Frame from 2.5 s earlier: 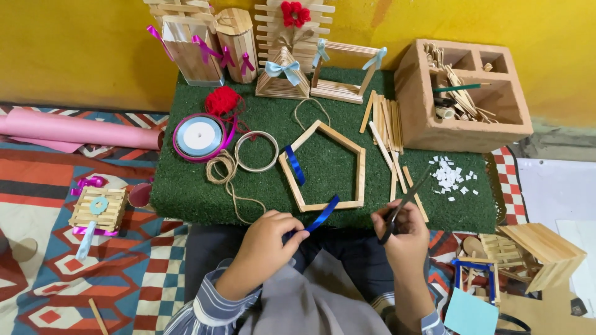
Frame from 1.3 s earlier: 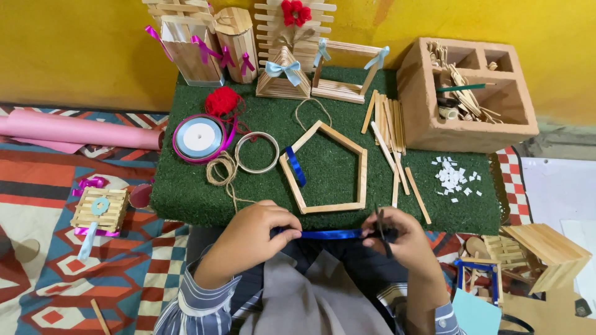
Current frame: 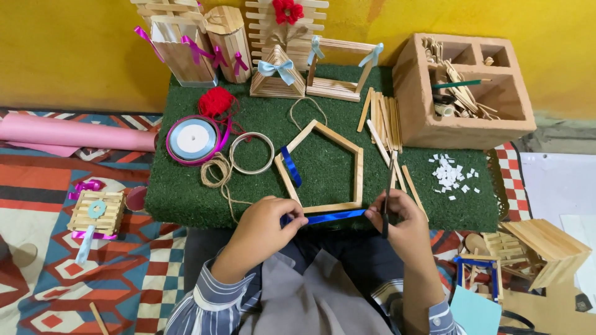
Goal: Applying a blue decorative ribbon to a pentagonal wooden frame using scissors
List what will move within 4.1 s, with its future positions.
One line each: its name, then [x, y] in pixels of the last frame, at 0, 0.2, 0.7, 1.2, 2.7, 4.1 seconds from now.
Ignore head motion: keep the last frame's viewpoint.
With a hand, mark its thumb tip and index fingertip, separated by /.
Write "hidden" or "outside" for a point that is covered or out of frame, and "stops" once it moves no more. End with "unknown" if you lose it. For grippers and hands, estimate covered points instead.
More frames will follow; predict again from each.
black-handled scissors: [387, 200] [378, 193] [374, 189] [371, 185] [393, 191] [312, 244]
spool of blue ribbon: [289, 221] [289, 214] [287, 210] [284, 208] [282, 212] [283, 222]
left hand: [301, 226]/[302, 223] [300, 215]/[297, 216] [297, 211]/[296, 213] [293, 211]/[293, 206] [293, 214]/[293, 208] [297, 229]/[300, 225]
right hand: [364, 214]/[376, 199] [362, 204]/[374, 192] [360, 203]/[371, 191] [358, 201]/[367, 190] [368, 202]/[390, 191] [304, 276]/[308, 261]

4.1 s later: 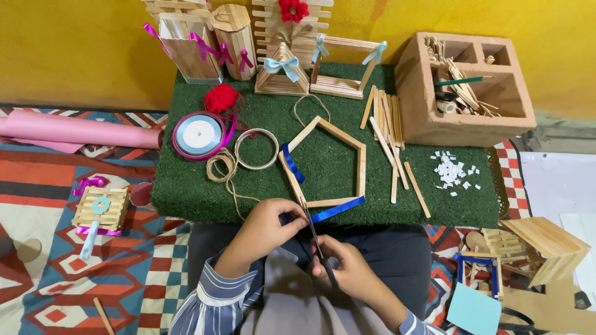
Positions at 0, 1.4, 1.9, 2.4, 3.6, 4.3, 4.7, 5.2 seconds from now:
black-handled scissors: [316, 240] [311, 238] [309, 238] [309, 237] [362, 236] [453, 213] [451, 220] [446, 224]
spool of blue ribbon: [287, 219] [286, 218] [286, 219] [286, 221] [253, 186] [242, 184] stops
short blue ribbon strip: hidden hidden hidden [342, 209] [342, 209] [358, 208] [354, 203] [303, 172]
left hand: [301, 225]/[304, 222] [300, 225]/[301, 221] [299, 225]/[301, 223] [299, 228]/[300, 226] [262, 182]/[260, 174] [352, 228]/[342, 212] [337, 214]/[339, 206] [293, 177]/[285, 156]
right hand: [308, 271]/[311, 257] [307, 264]/[308, 255] [304, 265]/[308, 257] [303, 267]/[308, 258] [350, 260]/[362, 235] [429, 230]/[455, 220] [428, 233]/[452, 224] [423, 235]/[445, 226]

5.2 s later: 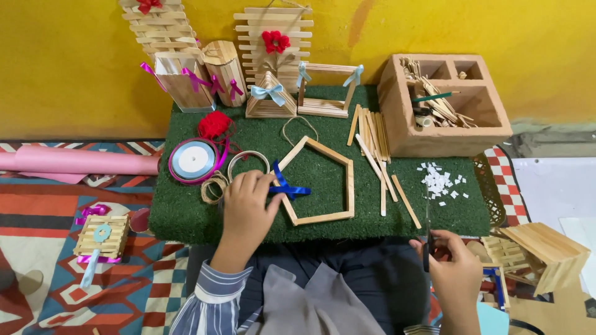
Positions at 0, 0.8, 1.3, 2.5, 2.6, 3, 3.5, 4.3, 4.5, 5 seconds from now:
black-handled scissors: [427, 233] [405, 235] [369, 216] [353, 202] stops
spool of blue ribbon: [233, 209] [232, 214] [212, 208] [332, 251] [334, 262] [349, 261] [351, 254] [337, 255] [325, 269] [327, 253]
pentagonal wooden frame: [314, 183] [314, 183] [314, 183] [314, 183] [314, 183] [314, 183] [314, 183] [307, 187] [302, 192] [302, 193]
left hand: [282, 196]/[273, 177] [238, 224]/[234, 202] [216, 219]/[212, 200] [329, 276]/[324, 228] [332, 279]/[331, 235] [349, 271]/[355, 268] [353, 238]/[358, 233] [336, 239]/[346, 237] [330, 258]/[336, 253] [328, 259]/[325, 265]
right hand: [412, 246]/[433, 236] [393, 249]/[412, 236] [360, 231]/[383, 237] [343, 251]/[340, 230] [349, 241]/[348, 230] [367, 207]/[372, 182] [350, 174]/[346, 162] [349, 175]/[349, 173] [349, 186]/[349, 185] [349, 187]/[348, 186]

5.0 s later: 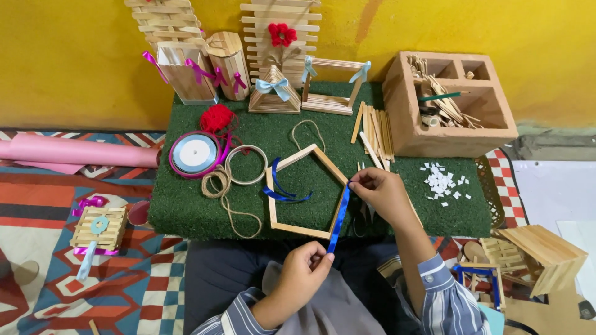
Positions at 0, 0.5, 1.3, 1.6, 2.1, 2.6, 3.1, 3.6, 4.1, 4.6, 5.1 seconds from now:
black-handled scissors: [365, 207] [365, 207] [365, 207] [365, 207] [365, 207] [365, 207] [365, 207] [365, 207] [365, 207] [369, 199] [406, 218]
spool of blue ribbon: [330, 253] [328, 256] [320, 270] [318, 273] [318, 276] [318, 274] [319, 275] [313, 282] stops
left hand: [330, 259]/[327, 264] [329, 261]/[326, 258] [328, 250]/[329, 254] [328, 251]/[328, 257] [326, 251]/[328, 255] [326, 245]/[333, 250] stops
right hand: [353, 186]/[352, 185] [353, 186]/[352, 182] [353, 188]/[352, 186] [352, 188]/[352, 187] [353, 188]/[352, 188] [353, 189]/[353, 188] [353, 189]/[352, 189] [352, 189]/[352, 188] [375, 214]/[380, 210] [360, 230]/[373, 208] [396, 256]/[394, 225]

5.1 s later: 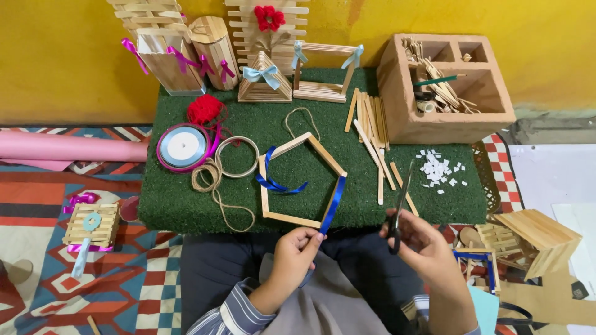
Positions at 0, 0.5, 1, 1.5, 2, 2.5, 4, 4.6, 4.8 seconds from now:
black-handled scissors: [399, 210] [354, 260] [347, 254] [346, 253] [345, 254] [347, 253] [372, 205] [376, 180] [365, 180]
spool of blue ribbon: [306, 276] [307, 274] hidden hidden hidden hidden [275, 247] [274, 238] [286, 243]
short blue ribbon strip: hidden hidden hidden hidden hidden [341, 210] [386, 156] stops
left hand: [319, 237]/[324, 240] [321, 241]/[325, 243] [321, 244]/[324, 244] [322, 244]/[324, 248] [322, 246]/[324, 249] [324, 252]/[326, 255] [273, 241]/[269, 209] [268, 233]/[258, 204] [282, 240]/[270, 204]
right hand: [392, 245]/[389, 215] [361, 299]/[361, 270] [349, 289]/[352, 262] [349, 285]/[355, 264] [349, 289]/[352, 264] [347, 287]/[356, 264] [403, 207]/[356, 180] [358, 201]/[387, 199] [365, 210]/[376, 193]

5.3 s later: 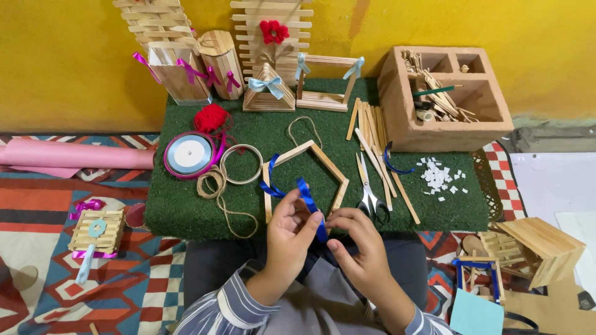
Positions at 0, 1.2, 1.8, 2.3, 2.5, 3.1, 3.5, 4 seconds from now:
spool of blue ribbon: [319, 229] [356, 186] stops
left hand: [318, 220]/[305, 190] [310, 142]/[311, 141] [311, 143]/[310, 143] [302, 141]/[311, 142] [310, 143]/[312, 142] stops
right hand: [328, 243]/[325, 227] [363, 182]/[347, 170] [363, 187]/[349, 179] stops

